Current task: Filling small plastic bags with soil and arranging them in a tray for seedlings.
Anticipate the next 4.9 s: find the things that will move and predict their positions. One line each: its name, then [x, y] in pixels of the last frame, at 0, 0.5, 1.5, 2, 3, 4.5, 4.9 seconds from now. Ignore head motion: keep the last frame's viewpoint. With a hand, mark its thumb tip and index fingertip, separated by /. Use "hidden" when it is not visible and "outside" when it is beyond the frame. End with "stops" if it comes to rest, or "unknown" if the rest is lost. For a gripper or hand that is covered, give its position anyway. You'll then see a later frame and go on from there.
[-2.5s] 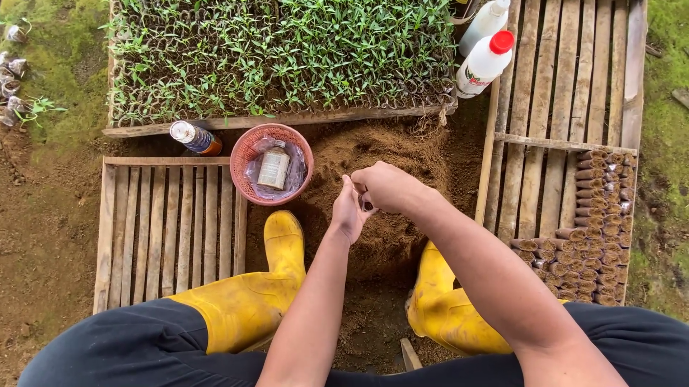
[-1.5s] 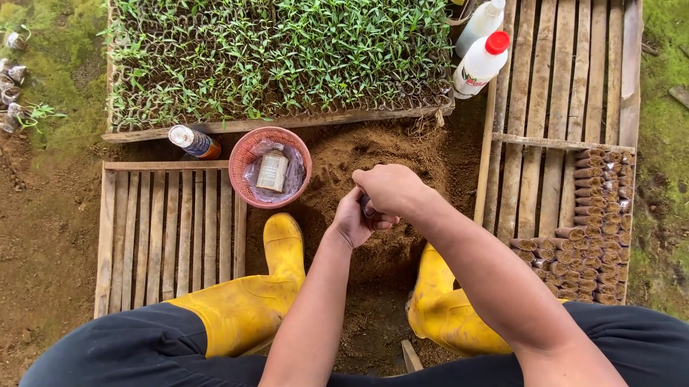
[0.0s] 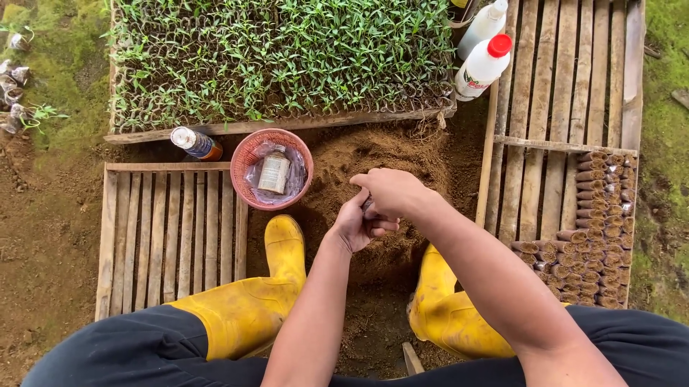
small plastic bag of soil: [370, 210] [369, 212] [357, 201] [349, 199] [349, 199] [357, 203] [363, 208]
left hand: [366, 190]/[393, 206] [370, 193]/[386, 214] [332, 181]/[362, 181] [332, 180]/[358, 187] [335, 180]/[357, 188] [342, 178]/[362, 189] [355, 179]/[367, 202]
right hand: [371, 216]/[364, 195] [374, 213]/[375, 194] [346, 197]/[347, 168] [371, 165]/[366, 158] [380, 183]/[374, 180] [356, 199]/[359, 191] [362, 205]/[366, 194]

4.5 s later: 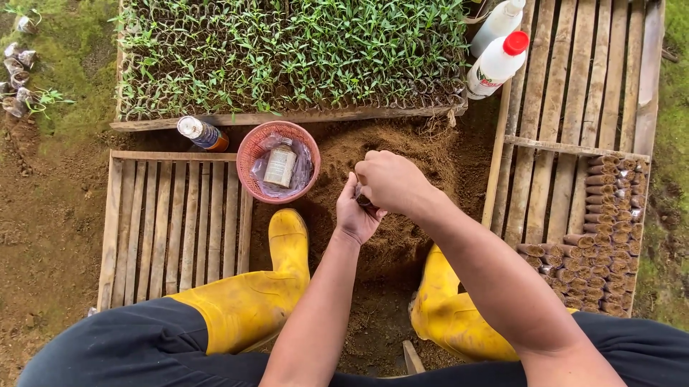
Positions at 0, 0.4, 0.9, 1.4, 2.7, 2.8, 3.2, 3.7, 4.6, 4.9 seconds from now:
small plastic bag of soil: [364, 199] [370, 203] [360, 198] [361, 190] [376, 193] [376, 193] [378, 197] [379, 202] [369, 195] [364, 196]
left hand: [350, 172]/[369, 185] [362, 175]/[374, 198] [339, 171]/[368, 178] [335, 170]/[370, 173] [360, 167]/[379, 196] [356, 168]/[378, 197] [364, 171]/[379, 202] [373, 175]/[374, 203] [352, 171]/[373, 179] [342, 173]/[367, 184]
right hand: [364, 194]/[367, 187] [370, 200]/[374, 189] [353, 187]/[368, 172] [352, 182]/[365, 170] [371, 195]/[370, 162] [374, 195]/[372, 162] [380, 201]/[373, 166] [379, 203]/[369, 167] [359, 188]/[365, 164] [357, 183]/[359, 166]

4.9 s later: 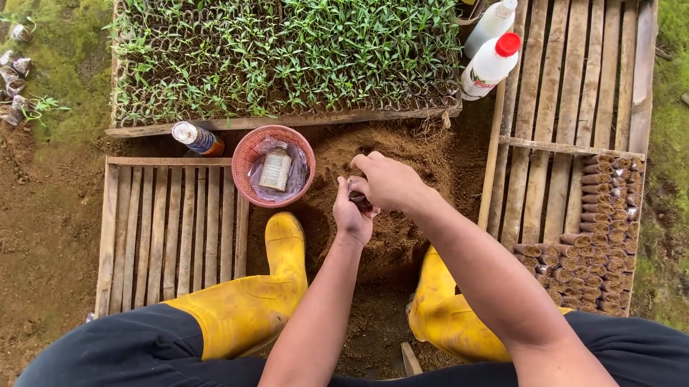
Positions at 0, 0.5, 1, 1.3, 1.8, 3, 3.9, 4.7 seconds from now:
left hand: [338, 177]/[363, 187] [337, 173]/[360, 185] [338, 177]/[361, 182] [334, 175]/[360, 186] [331, 176]/[367, 181] [351, 172]/[366, 198] [348, 176]/[369, 196] [349, 177]/[368, 195]
right hand: [352, 188]/[354, 170] [354, 190]/[355, 183] [352, 193]/[358, 186] [349, 193]/[357, 185] [351, 197]/[359, 179] [365, 196]/[364, 173] [391, 185]/[392, 178] [394, 199]/[389, 198]

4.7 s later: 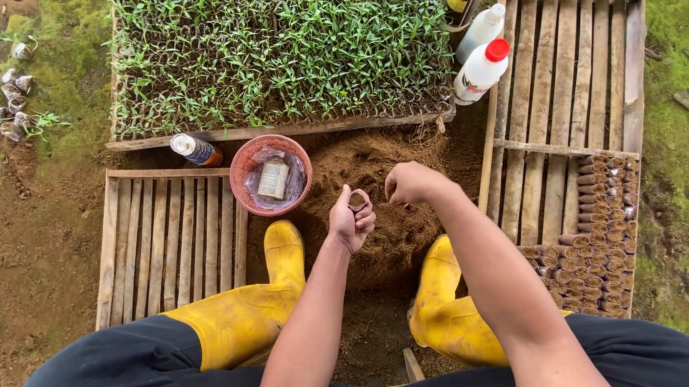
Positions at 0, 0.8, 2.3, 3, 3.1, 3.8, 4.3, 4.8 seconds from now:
left hand: [346, 184]/[366, 201] [354, 188]/[371, 207] [325, 187]/[355, 195] [325, 184]/[354, 192] [324, 185]/[355, 192] [321, 187]/[361, 193] [330, 182]/[369, 190] [355, 179]/[372, 200]
right hand: [392, 204]/[387, 203] [372, 202]/[364, 206] [350, 207]/[360, 188] [348, 199]/[358, 187] [347, 202]/[357, 190] [347, 204]/[358, 188] [355, 210]/[360, 184] [367, 216]/[364, 182]

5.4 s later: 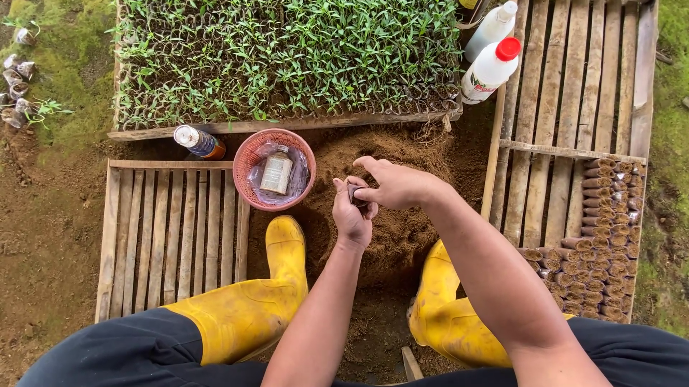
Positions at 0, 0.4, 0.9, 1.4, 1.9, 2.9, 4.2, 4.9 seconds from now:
small plastic bag of soil: [357, 196] [364, 200] [370, 202] [364, 199] [366, 203] [345, 199] [358, 199] [359, 200]
left hand: [332, 179]/[364, 186] [349, 176]/[371, 193] [364, 180]/[373, 204] [359, 176]/[365, 202] [367, 181]/[363, 209] [333, 179]/[353, 192] [342, 180]/[366, 192] [344, 176]/[369, 198]
right hand: [355, 196]/[354, 168] [356, 196]/[356, 162] [369, 212]/[369, 174] [365, 203]/[365, 172] [366, 210]/[362, 177] [391, 202]/[388, 205] [369, 192]/[357, 193] [369, 194]/[352, 201]

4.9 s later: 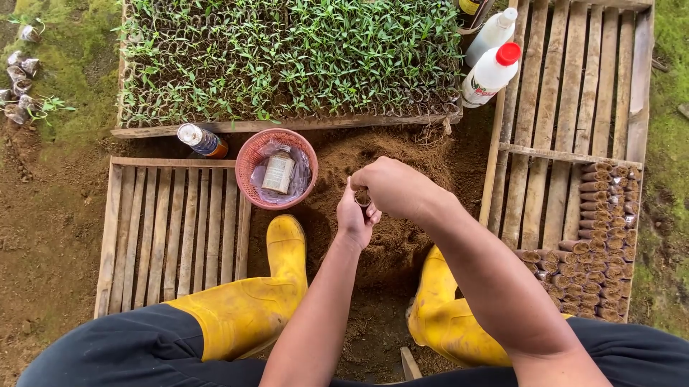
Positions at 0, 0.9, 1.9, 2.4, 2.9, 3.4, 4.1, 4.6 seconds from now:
right hand: [372, 191]/[355, 198] [360, 192]/[365, 172] [363, 201]/[362, 175] [369, 203]/[363, 181] [398, 184]/[393, 187] [375, 222]/[377, 227] [373, 192]/[361, 192] [372, 188]/[363, 193]

